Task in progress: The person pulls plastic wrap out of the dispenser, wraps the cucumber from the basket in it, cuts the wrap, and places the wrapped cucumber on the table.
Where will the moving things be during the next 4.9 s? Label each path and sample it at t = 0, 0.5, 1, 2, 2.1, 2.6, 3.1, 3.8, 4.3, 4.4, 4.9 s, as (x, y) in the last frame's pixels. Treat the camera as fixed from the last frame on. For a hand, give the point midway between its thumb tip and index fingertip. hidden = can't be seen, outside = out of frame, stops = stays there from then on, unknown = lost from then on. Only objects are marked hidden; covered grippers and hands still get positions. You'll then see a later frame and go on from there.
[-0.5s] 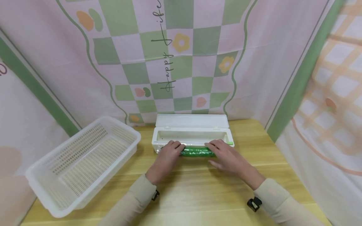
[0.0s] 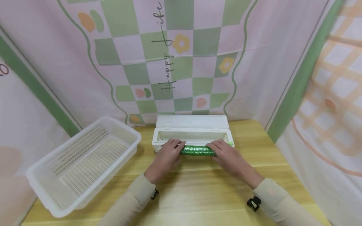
green cucumber: (195, 151) (196, 148) (197, 140) (199, 128) (199, 126) (200, 136) (199, 160) (197, 172) stops
clear plastic wrap sheet: (195, 149) (194, 147) (195, 141) (196, 135) (196, 134) (195, 135) (193, 152) (193, 158) stops
left hand: (191, 150) (187, 145) (187, 138) (187, 126) (187, 126) (187, 138) (186, 161) (188, 173) stops
right hand: (217, 152) (217, 149) (218, 140) (223, 129) (223, 128) (223, 137) (222, 161) (219, 174) (217, 173) stops

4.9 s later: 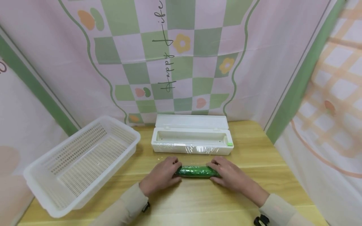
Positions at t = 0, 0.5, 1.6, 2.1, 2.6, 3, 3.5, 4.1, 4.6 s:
clear plastic wrap sheet: (194, 160) (195, 160) (196, 158) (194, 159) (206, 159) stops
left hand: (189, 173) (189, 169) (190, 164) (189, 165) (197, 157) (217, 147) (233, 142) (238, 144) (239, 144)
right hand: (216, 171) (217, 169) (219, 163) (236, 144) stops

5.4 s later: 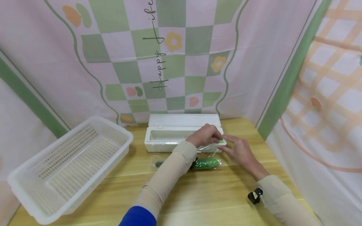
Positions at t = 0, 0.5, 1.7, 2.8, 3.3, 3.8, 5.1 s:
small green cutter slider: (221, 142) (220, 142) (218, 142) (208, 142) (199, 142) (187, 141) (148, 142)
left hand: (229, 142) (228, 142) (225, 142) (216, 142) (206, 142) (196, 142) (157, 143)

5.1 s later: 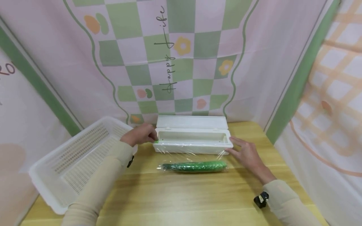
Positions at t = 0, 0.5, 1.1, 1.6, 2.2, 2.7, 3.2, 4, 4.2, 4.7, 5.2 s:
green cucumber: (195, 167) (195, 167) (195, 167) (195, 167) (195, 167) (196, 176) (196, 179) (194, 174) (194, 174) (194, 170) (194, 167)
left hand: (165, 142) (163, 139) (186, 162) (190, 168) (190, 166) (189, 174) (189, 180) (193, 174) (195, 173) (194, 171) (197, 167)
right hand: (235, 144) (235, 143) (224, 155) (217, 167) (217, 167) (218, 176) (217, 178) (212, 174) (212, 173) (209, 170) (209, 166)

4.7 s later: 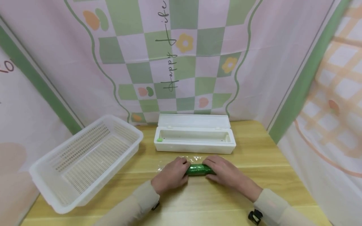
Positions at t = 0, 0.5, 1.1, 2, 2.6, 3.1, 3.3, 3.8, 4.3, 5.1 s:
green cucumber: (196, 169) (196, 167) (195, 166) (195, 165) (197, 166) (197, 167) (197, 166) (197, 167) (189, 164) (186, 165)
clear plastic wrap sheet: (195, 164) (196, 164) (195, 165) (195, 165) (197, 166) (197, 167) (197, 166) (197, 167) (189, 164) (186, 165)
left hand: (196, 170) (199, 167) (198, 167) (201, 166) (202, 166) (201, 167) (201, 168) (205, 168) (198, 165) (194, 165)
right hand: (212, 170) (211, 166) (210, 166) (211, 166) (212, 167) (218, 169) (218, 169) (216, 171) (221, 167) (221, 164)

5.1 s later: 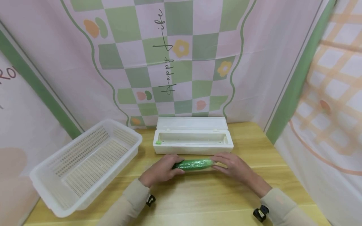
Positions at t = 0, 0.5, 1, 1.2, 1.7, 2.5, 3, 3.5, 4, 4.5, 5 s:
green cucumber: (184, 166) (184, 164) (185, 164) (185, 165) (185, 165) (186, 165) (191, 165) (194, 163) stops
clear plastic wrap sheet: (184, 166) (184, 164) (185, 164) (185, 165) (185, 165) (186, 165) (191, 165) stops
left hand: (193, 166) (193, 164) (193, 164) (193, 166) (194, 166) (195, 167) (200, 166) (182, 162) (180, 167) (181, 173) (175, 162)
right hand: (219, 165) (218, 166) (216, 171) (218, 171) (220, 169) (213, 167) (209, 168) (218, 168) stops

